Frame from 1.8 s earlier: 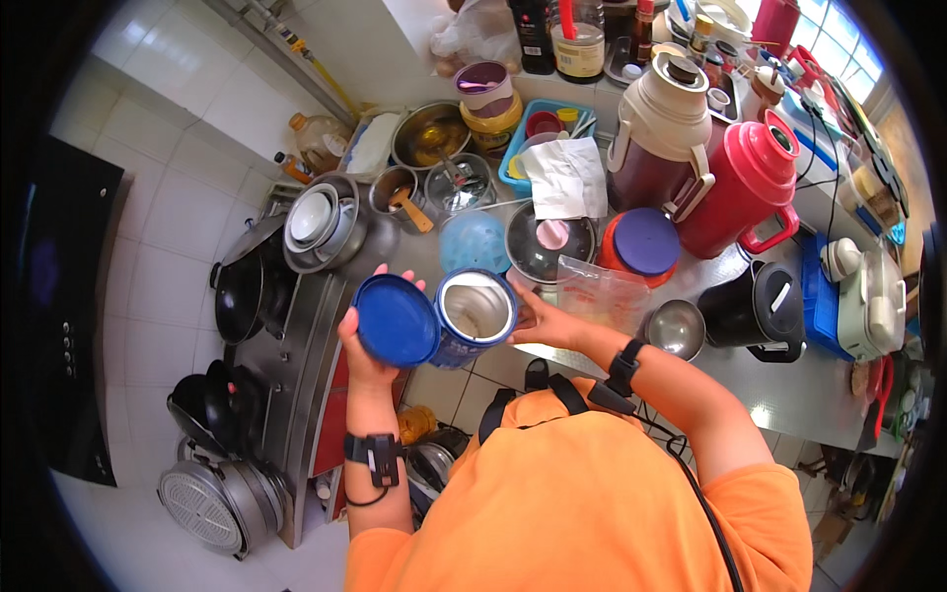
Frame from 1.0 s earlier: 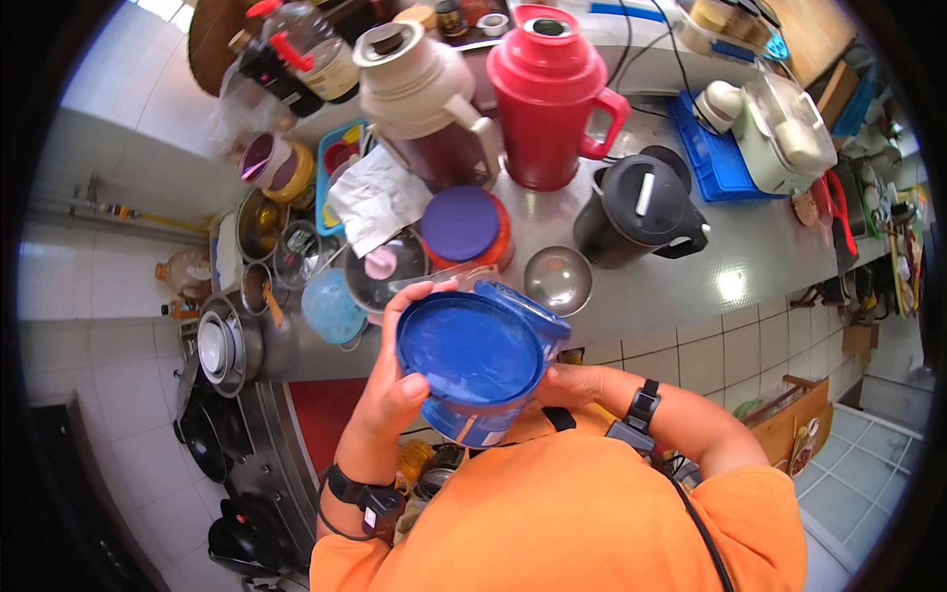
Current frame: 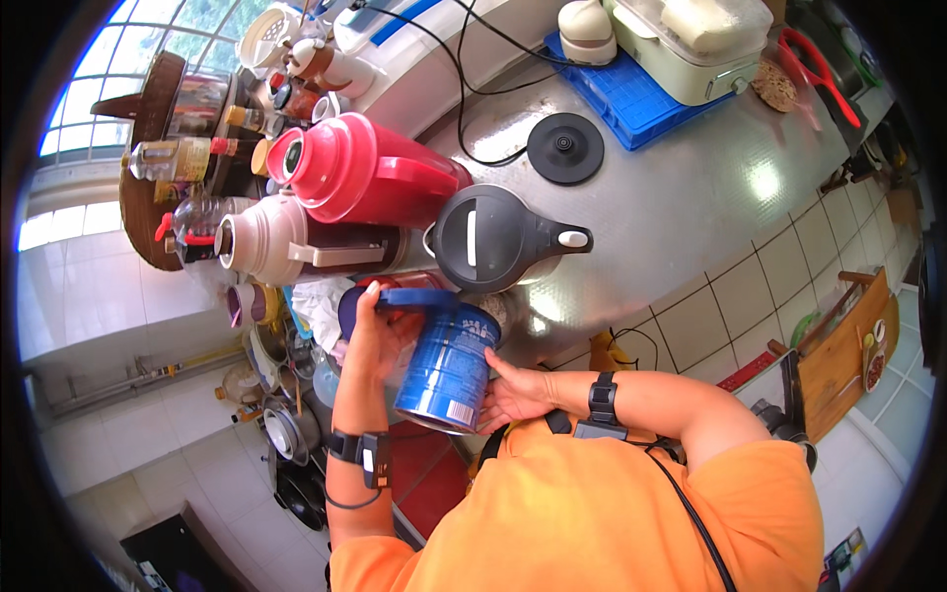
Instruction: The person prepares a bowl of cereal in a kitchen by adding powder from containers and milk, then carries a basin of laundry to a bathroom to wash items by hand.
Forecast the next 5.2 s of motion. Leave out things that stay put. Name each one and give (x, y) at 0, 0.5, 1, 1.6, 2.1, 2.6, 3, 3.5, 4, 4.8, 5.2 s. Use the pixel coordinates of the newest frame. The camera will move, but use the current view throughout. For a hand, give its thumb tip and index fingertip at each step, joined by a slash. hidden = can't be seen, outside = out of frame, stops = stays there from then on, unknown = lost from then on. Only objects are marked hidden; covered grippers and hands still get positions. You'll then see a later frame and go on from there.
blue tin can: (448, 366) (439, 362) (450, 369) (474, 378) (476, 407) (456, 393) (447, 384) (444, 381) (446, 370) (451, 392) (469, 387)
blue plastic can lid: (416, 299) (394, 303) (399, 319) (399, 446) (401, 404) (407, 345) (407, 329) (400, 324) (392, 327) (398, 472) (400, 464)
left hand: (371, 286)/(400, 285) (340, 296)/(372, 283) (344, 315)/(376, 296) (364, 466)/(373, 398) (361, 421)/(373, 376) (353, 341)/(380, 319) (350, 324)/(378, 307) (342, 312)/(373, 292) (333, 330)/(364, 300) (370, 495)/(369, 433) (368, 486)/(369, 417)
right hand: (487, 345)/(456, 400) (481, 344)/(455, 392) (487, 348)/(467, 389) (509, 406)/(503, 358) (500, 391)/(498, 397) (493, 373)/(474, 404) (488, 362)/(463, 394) (487, 360)/(459, 385) (487, 350)/(462, 371) (496, 414)/(471, 356) (501, 419)/(473, 362)

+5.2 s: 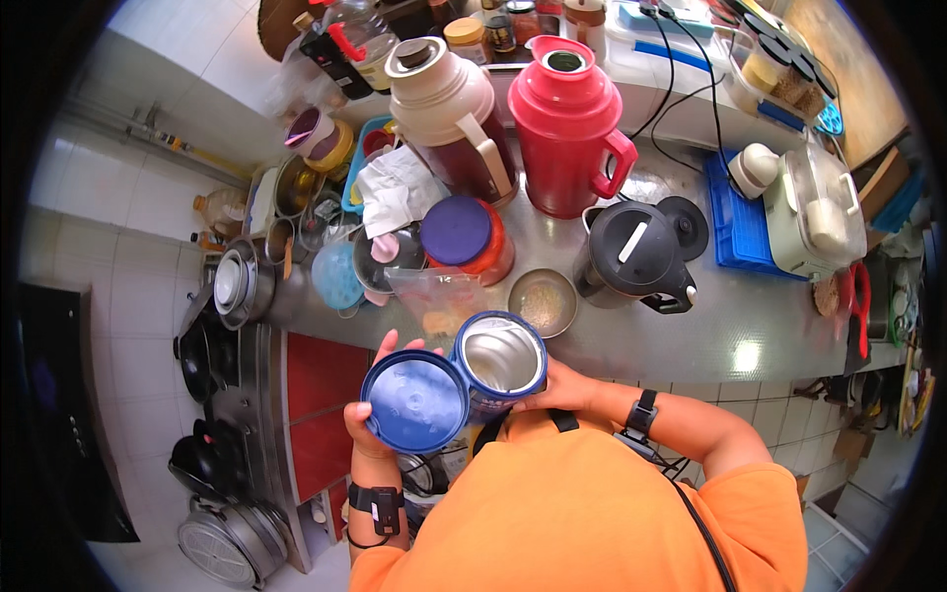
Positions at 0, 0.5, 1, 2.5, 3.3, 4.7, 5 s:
blue tin can: (499, 363) (490, 345) (484, 336) (295, 311) (294, 299) (267, 302) (267, 302)
blue plastic can lid: (414, 401) (520, 261) (528, 254) (238, 347) (263, 288) (251, 301) (251, 301)
clear zip bag of powder: (438, 302) (438, 302) (438, 302) (438, 302) (438, 302) (412, 318) (376, 310)
left hand: (370, 407)/(399, 333) (452, 222)/(482, 227) (469, 212)/(489, 229) (233, 331)/(241, 312) (294, 284)/(269, 266) (414, 299)/(414, 283) (386, 305)/(377, 280)
right hand: (518, 409)/(510, 343) (542, 352)/(501, 355) (534, 341)/(496, 349) (322, 336)/(317, 282) (410, 352)/(412, 337) (446, 252)/(469, 192) (443, 252)/(467, 195)

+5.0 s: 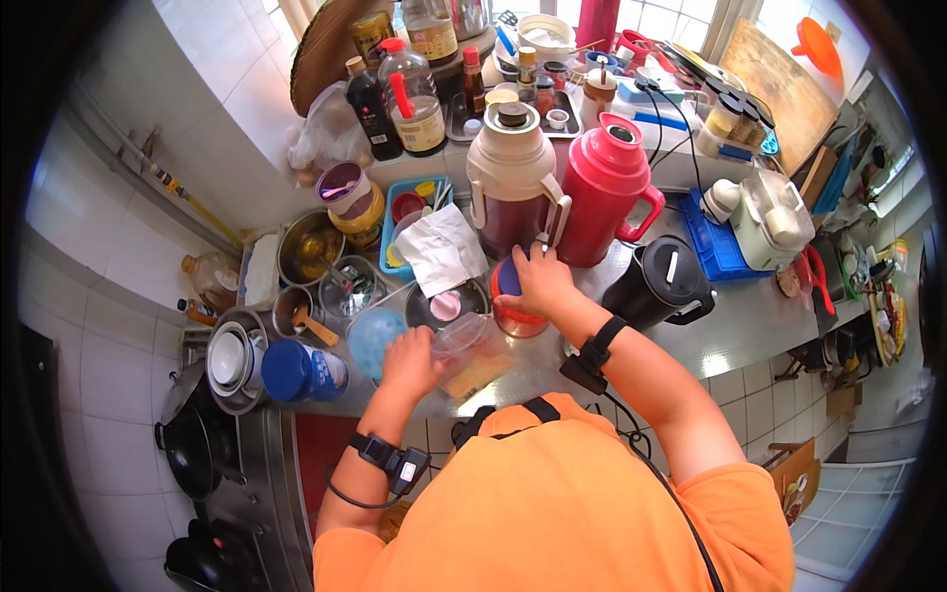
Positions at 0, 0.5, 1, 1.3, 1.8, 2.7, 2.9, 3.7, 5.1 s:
purple jar lid: (518, 277) (518, 279) (523, 282) (521, 288) (517, 285) (525, 286) (537, 271) (663, 363) (669, 339)
red jar of powder: (516, 305) (517, 304) (523, 308) (523, 310) (518, 309) (524, 305) (523, 299) (530, 291) (530, 291)
small pink spoon: (339, 189) (339, 189) (339, 189) (339, 189) (339, 189) (339, 189) (339, 189) (339, 189) (541, 275)
left hand: (450, 361)/(438, 338) (519, 331)/(489, 271) (523, 331)/(498, 270) (521, 332)/(497, 272) (520, 330)/(497, 270) (519, 331)/(496, 272) (518, 331)/(495, 270) (442, 263)/(430, 256) (525, 288)/(532, 270)
right hand: (505, 303)/(522, 249) (509, 305)/(519, 254) (513, 297)/(508, 261) (509, 312)/(502, 273) (505, 295)/(515, 264) (539, 316)/(495, 282) (552, 303)/(526, 242) (687, 349)/(672, 356) (546, 286)/(535, 266)

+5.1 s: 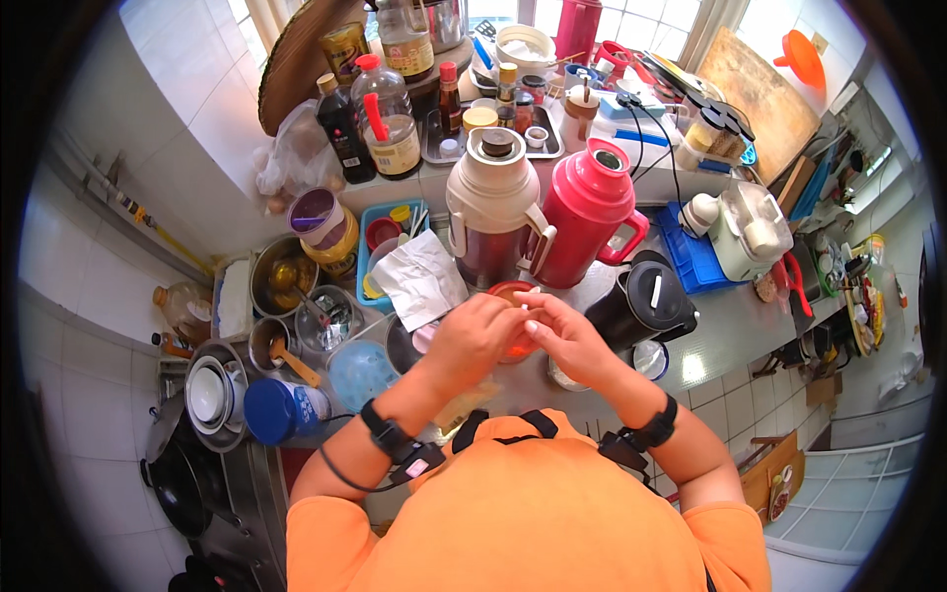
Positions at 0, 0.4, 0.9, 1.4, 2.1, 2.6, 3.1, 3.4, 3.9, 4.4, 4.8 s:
small pink spoon: (524, 308) (519, 316) hidden hidden (536, 314) (539, 313) (543, 315) (543, 318) (599, 370) (598, 379) (549, 314)
left hand: (511, 327)/(519, 310) (506, 344)/(500, 308) (503, 350)/(484, 294) stops
right hand: (533, 324)/(520, 302) (538, 317)/(536, 309) (522, 325)/(524, 318) (514, 316)/(517, 310) (566, 315)/(557, 316) (572, 319)/(564, 316) (575, 322)/(565, 320) (578, 326)/(567, 323) (619, 388)/(612, 379) (612, 403)/(609, 390) (586, 348)/(579, 330)

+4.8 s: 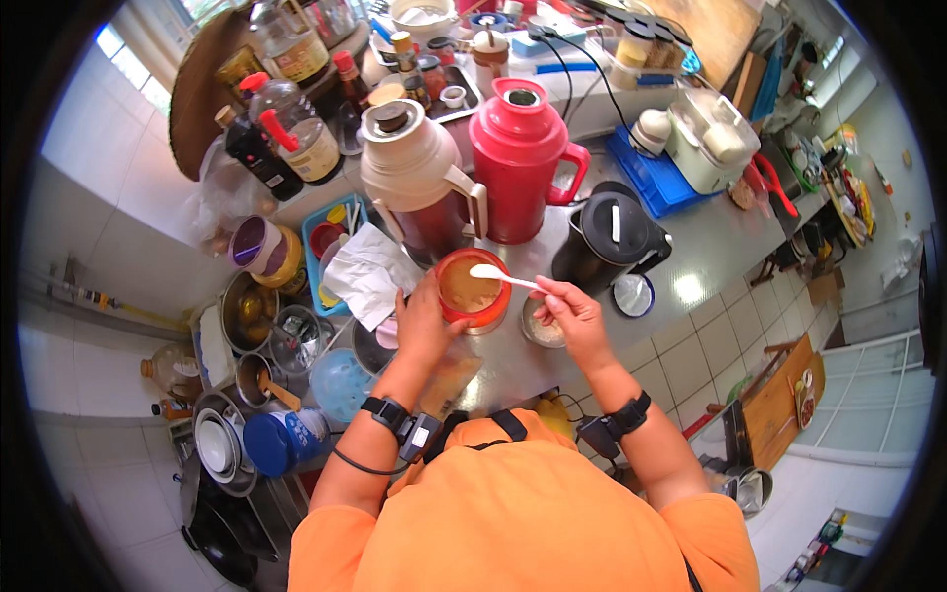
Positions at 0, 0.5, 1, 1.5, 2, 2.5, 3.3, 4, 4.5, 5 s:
purple jar lid: (632, 295) (632, 295) (632, 295) (632, 295) (632, 295) (632, 295) (588, 324) (473, 272) (466, 282) (467, 281)
small pink spoon: (503, 277) (493, 282) (489, 260) (283, 234) (248, 256) stops
left hand: (465, 324)/(432, 272) (471, 322)/(435, 271) (456, 306)/(436, 278) (290, 255)/(303, 250) (241, 245)/(243, 252) (295, 301)/(294, 294) (459, 336)/(416, 271) (467, 323)/(434, 270) unknown
right hand: (553, 302)/(542, 285) (531, 302)/(517, 287) (525, 282)/(517, 269) (417, 316)/(401, 279) (630, 331)/(620, 320) (643, 310)/(649, 310) (619, 310)/(622, 299) (470, 325)/(458, 300) (484, 315)/(445, 264) (487, 314)/(456, 249)

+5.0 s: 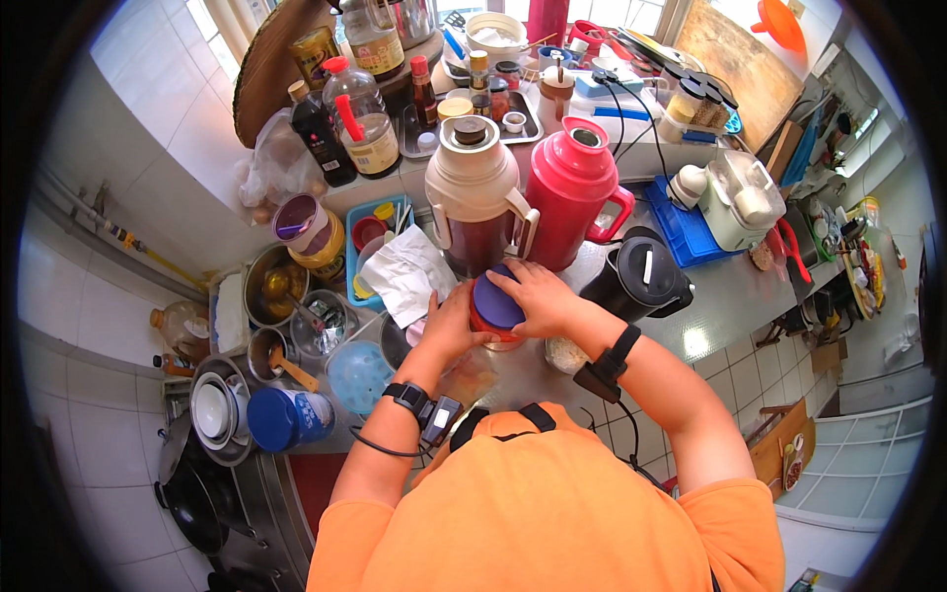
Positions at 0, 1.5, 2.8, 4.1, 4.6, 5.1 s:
purple jar lid: (499, 297) (510, 331) (496, 295) stops
right hand: (514, 331)/(497, 265) (507, 308)/(509, 273) (497, 329)/(492, 268) (515, 314)/(521, 275) (490, 326)/(506, 270) (498, 334)/(494, 268)

